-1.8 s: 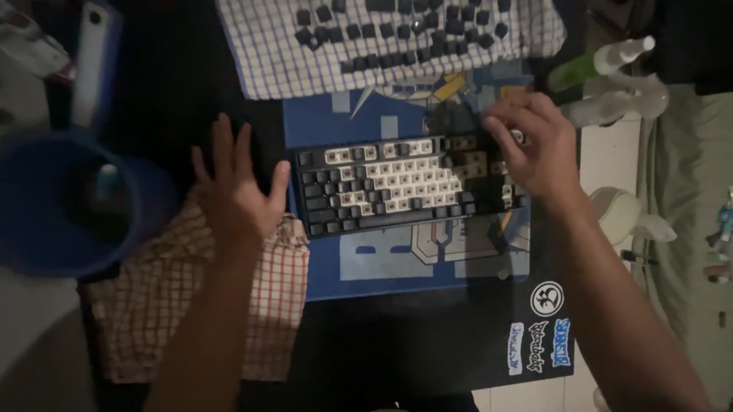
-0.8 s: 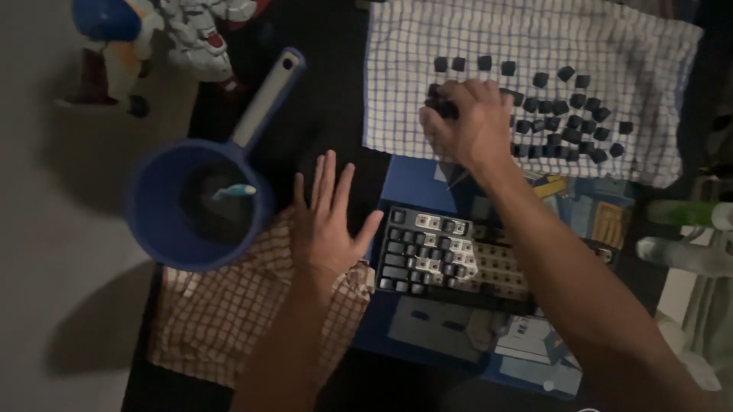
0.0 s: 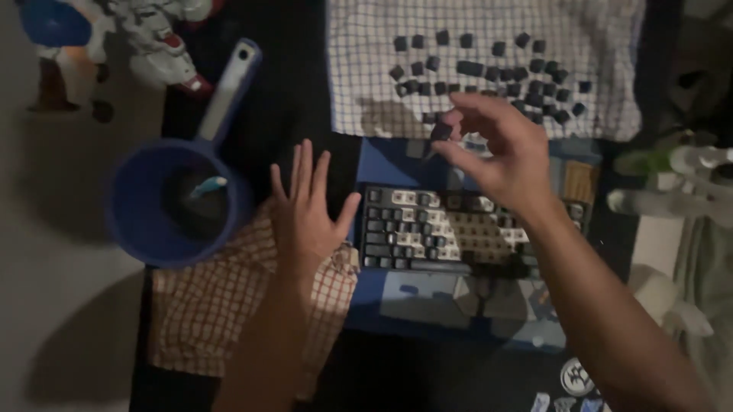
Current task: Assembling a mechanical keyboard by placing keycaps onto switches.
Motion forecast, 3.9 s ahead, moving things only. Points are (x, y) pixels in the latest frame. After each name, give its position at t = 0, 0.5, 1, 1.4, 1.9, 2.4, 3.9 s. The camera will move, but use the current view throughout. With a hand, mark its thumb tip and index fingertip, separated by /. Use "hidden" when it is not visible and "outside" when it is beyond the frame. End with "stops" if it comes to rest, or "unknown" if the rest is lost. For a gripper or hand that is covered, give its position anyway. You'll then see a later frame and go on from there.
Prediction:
black keycap: (441, 133) (428, 197) (399, 191) stops
black keycap: (402, 90) (402, 90) (402, 90) (402, 90) (402, 90) (402, 90) (452, 164)
right hand: (442, 146)/(455, 99) (437, 210)/(436, 191) (402, 200)/(406, 188) (405, 203)/(406, 194) (417, 209)/(405, 195) (419, 184)/(412, 164) (455, 178)/(462, 161)

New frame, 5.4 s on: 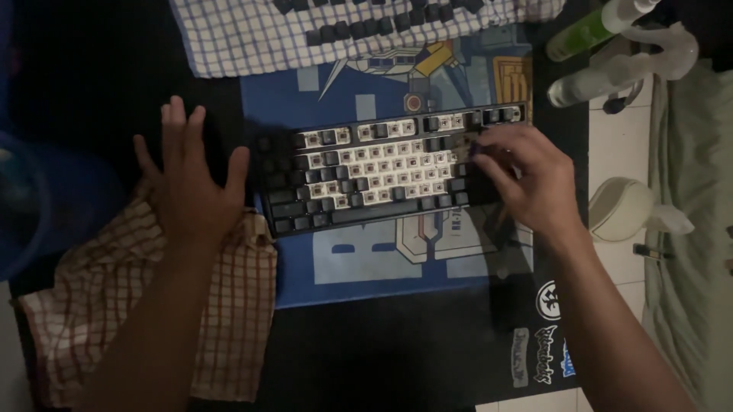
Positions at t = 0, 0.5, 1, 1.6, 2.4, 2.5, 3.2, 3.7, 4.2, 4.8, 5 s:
black keycap: (473, 147) (455, 153) (452, 153) (447, 152) (450, 152) (451, 152) (444, 141) (433, 142) (452, 126) (469, 141) (466, 144)
left hand: (243, 149)/(200, 109) (241, 149)/(196, 108) (242, 150)/(195, 106) (243, 151)/(198, 110) (244, 149)/(201, 108) (244, 149)/(201, 108) (237, 145)/(197, 106) (411, 204)/(406, 163) (421, 168)/(412, 140) (430, 150)/(423, 131) (440, 153)/(431, 130)
right hand: (480, 160)/(482, 139) (465, 166)/(461, 147) (465, 163)/(464, 148) (456, 166)/(459, 145) (450, 164)/(461, 141) (449, 163)/(460, 141) (456, 154)/(453, 133) (438, 158)/(433, 130) (456, 140)/(463, 116) (472, 155)/(479, 131) (470, 157)/(477, 133)

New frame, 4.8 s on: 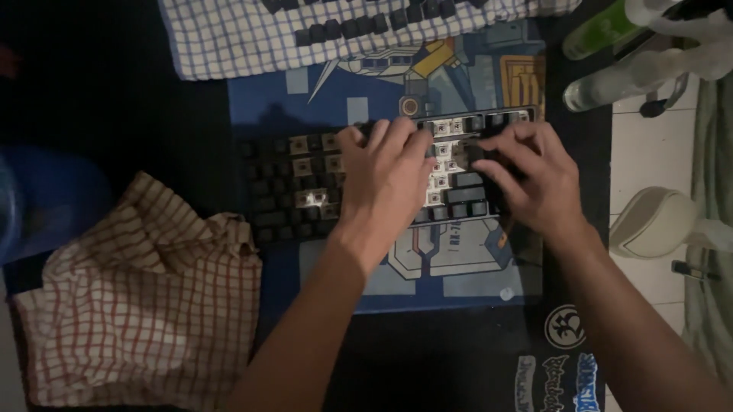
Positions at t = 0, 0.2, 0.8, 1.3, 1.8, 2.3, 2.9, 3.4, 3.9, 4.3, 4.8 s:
black keycap: (474, 152) (472, 154) (472, 147) (472, 148) (472, 146) (467, 149) (433, 146) (436, 149) (438, 152) (458, 129) (459, 131)
left hand: (433, 161)/(426, 143) (443, 165)/(433, 141) (438, 179)/(439, 162) (443, 180)/(448, 161) (441, 184)/(446, 172) (434, 175)/(438, 154) (419, 175)/(420, 150) (422, 179)/(427, 150) (427, 175)/(424, 150) (423, 173)/(427, 160) (430, 166)/(435, 150)
right hand: (478, 167)/(485, 142) (476, 168)/(483, 144) (474, 159)/(484, 135) (474, 159)/(483, 136) (473, 158)/(482, 135) (469, 163)/(478, 138) (437, 162)/(439, 135) (441, 162)/(437, 135) (445, 164)/(442, 139) (463, 163)/(471, 121) (463, 169)/(472, 126)

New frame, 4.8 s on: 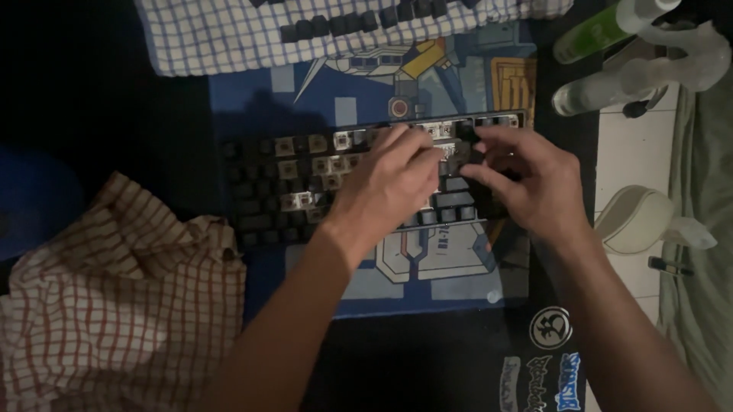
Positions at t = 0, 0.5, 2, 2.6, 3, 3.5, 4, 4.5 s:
black keycap: (467, 134) (477, 159) (436, 162) (435, 157) (443, 153) hidden hidden hidden
left hand: (438, 169)/(443, 153) (430, 173)/(433, 159) (428, 199)/(409, 154) (428, 199)/(407, 152) (359, 177)/(340, 140) (235, 140)/(202, 105) (230, 136)/(165, 81) (227, 142)/(158, 85)
right hand: (471, 173)/(481, 130) (471, 179)/(479, 140) (440, 174)/(446, 153) (440, 167)/(445, 146) (453, 166)/(456, 158) (457, 175)/(450, 163) (437, 49)/(430, 19) (301, 31)/outside

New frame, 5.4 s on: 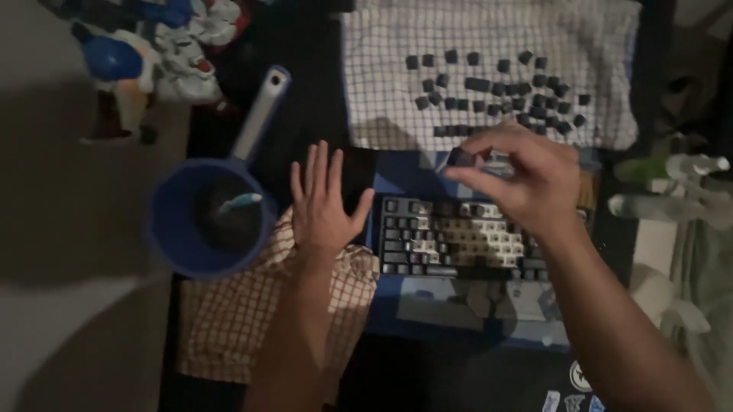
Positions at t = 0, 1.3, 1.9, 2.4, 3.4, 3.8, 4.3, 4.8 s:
black keycap: (460, 159) (445, 252) (454, 244) (444, 258) (447, 253) (451, 248) (447, 246) (443, 244)
left hand: (370, 191)/(337, 149) (380, 194)/(353, 157) (378, 195)/(351, 160) (379, 193)/(355, 162) (379, 194)/(354, 160) (378, 192)/(353, 159) (377, 189)/(350, 149) (372, 186)/(336, 142)
right hand: (453, 172)/(471, 146) (444, 264)/(452, 246) (459, 255)/(466, 241) (446, 269)/(451, 255) (453, 263)/(450, 253) (452, 256)/(456, 244) (503, 174)/(502, 167) (426, 113)/(436, 86)

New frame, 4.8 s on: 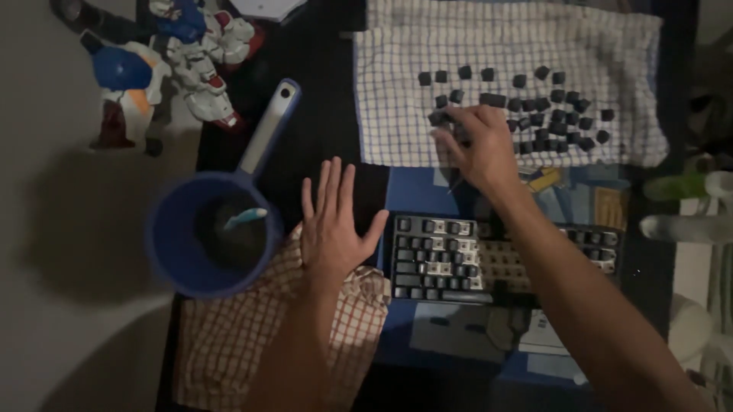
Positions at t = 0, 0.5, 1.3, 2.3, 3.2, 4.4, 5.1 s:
black keycap: (436, 118) (442, 141) (486, 228) (468, 231) (463, 229) (463, 229) hidden
black keycap: (467, 125) (467, 125) (467, 125) (467, 125) (467, 125) (605, 310) (641, 400)
left hand: (384, 210)/(347, 165) (381, 212)/(346, 167) (384, 214)/(353, 174) (383, 215)/(358, 179) (384, 216)/(360, 176) (389, 212)/(366, 175) (497, 339)/(485, 308)
right hand: (440, 135)/(450, 109) (442, 153)/(448, 133) (494, 231)/(498, 212) (470, 241)/(473, 228) (479, 193)/(475, 176) (607, 324)/(607, 298) (621, 402)/(640, 379)

